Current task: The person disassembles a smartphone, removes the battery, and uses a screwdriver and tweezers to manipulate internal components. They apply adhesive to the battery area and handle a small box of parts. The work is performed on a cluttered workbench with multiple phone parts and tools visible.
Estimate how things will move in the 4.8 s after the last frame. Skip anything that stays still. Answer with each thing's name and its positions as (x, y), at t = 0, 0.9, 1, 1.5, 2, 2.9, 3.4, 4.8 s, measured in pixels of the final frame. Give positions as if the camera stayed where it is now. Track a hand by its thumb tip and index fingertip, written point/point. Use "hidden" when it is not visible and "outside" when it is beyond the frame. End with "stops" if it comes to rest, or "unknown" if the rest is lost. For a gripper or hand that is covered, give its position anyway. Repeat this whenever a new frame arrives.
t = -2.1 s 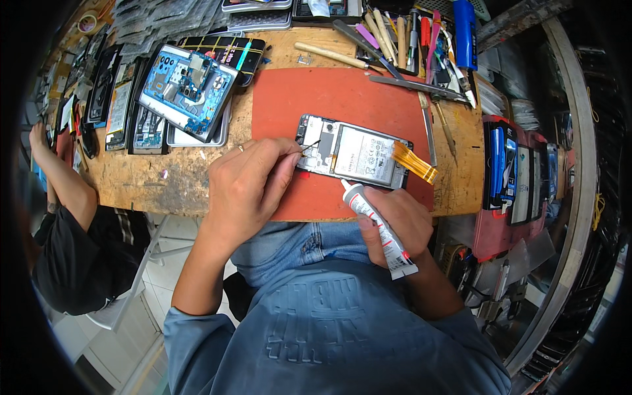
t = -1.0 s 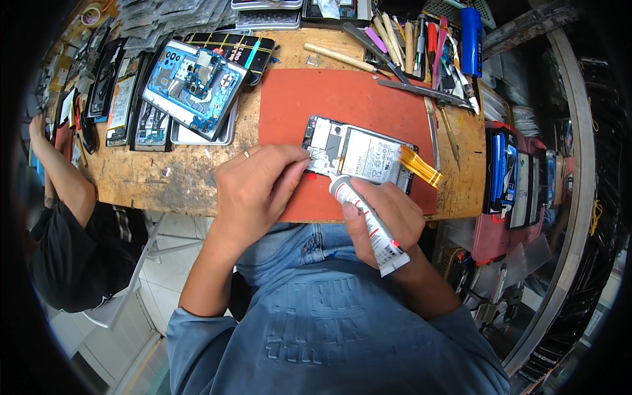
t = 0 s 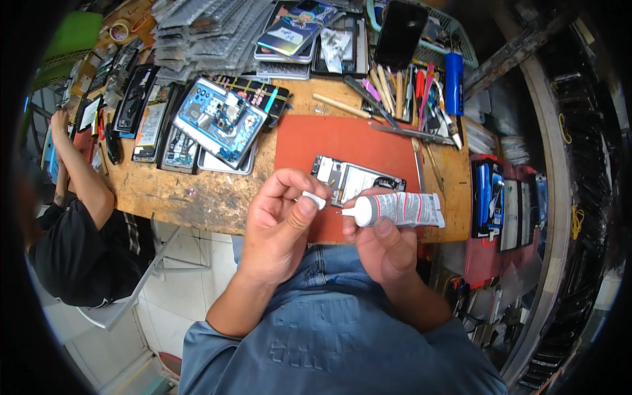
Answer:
white and red glue tube: (397, 210) (391, 205) (391, 205) (398, 227) (382, 250) (449, 86) (436, 116) (436, 116)
small white glue cap with pin: (314, 200) (318, 198) (317, 198) (316, 203) (323, 218) hidden hidden hidden
opened blue phone with exposed circuit board: (220, 120) (220, 120) (220, 120) (220, 120) (220, 120) (220, 120) (218, 121) (202, 148)
left hand: (307, 202)/(305, 186) (302, 192)/(303, 187) (302, 192)/(303, 187) (305, 193)/(297, 194) (316, 214)/(320, 217) (146, 282)/(197, 249) outside/(104, 347) (286, 224)/(282, 222)
right hand: (385, 223)/(364, 189) (375, 219)/(361, 182) (375, 220)/(361, 183) (352, 237)/(360, 197) (330, 248)/(339, 211) (447, 105)/(453, 90) (270, 126)/(277, 107) (249, 84)/(235, 74)

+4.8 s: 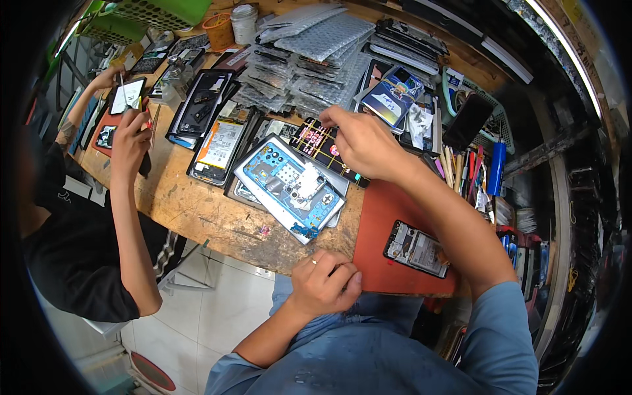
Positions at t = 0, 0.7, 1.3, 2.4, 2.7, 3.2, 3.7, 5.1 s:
black smartphone wrapped in yellow rubber bands: (328, 150) (328, 150) (330, 147) (374, 147) (414, 138) (401, 169) (408, 169) (393, 152)
left hand: (355, 271)/(352, 270) (357, 267)/(353, 267) (356, 264)/(353, 265) (344, 173)/(376, 146) (393, 114)/(444, 121) (398, 142)/(432, 149) (393, 141)/(434, 143) (374, 128)/(426, 130)
right hand: (339, 134)/(326, 118) (375, 132)/(354, 117) (368, 155)/(344, 134) (391, 193)/(412, 128) (480, 151)/(490, 125) (458, 183)/(473, 148) (444, 197)/(452, 156) (440, 209)/(440, 177)

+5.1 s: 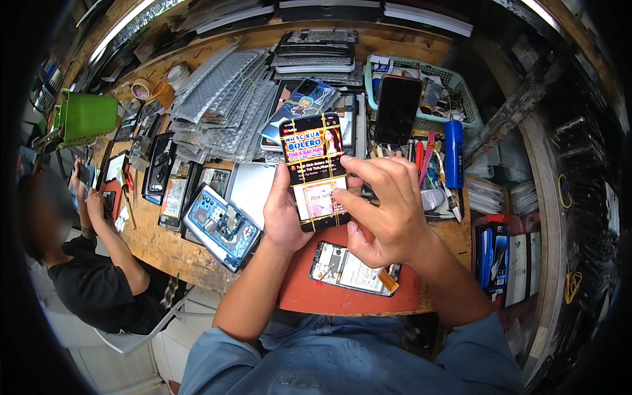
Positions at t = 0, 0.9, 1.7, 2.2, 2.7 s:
right hand: (358, 227)/(345, 195) (369, 222)/(353, 193) (364, 210)/(355, 206) (366, 222)/(359, 214) (361, 221)/(358, 210)

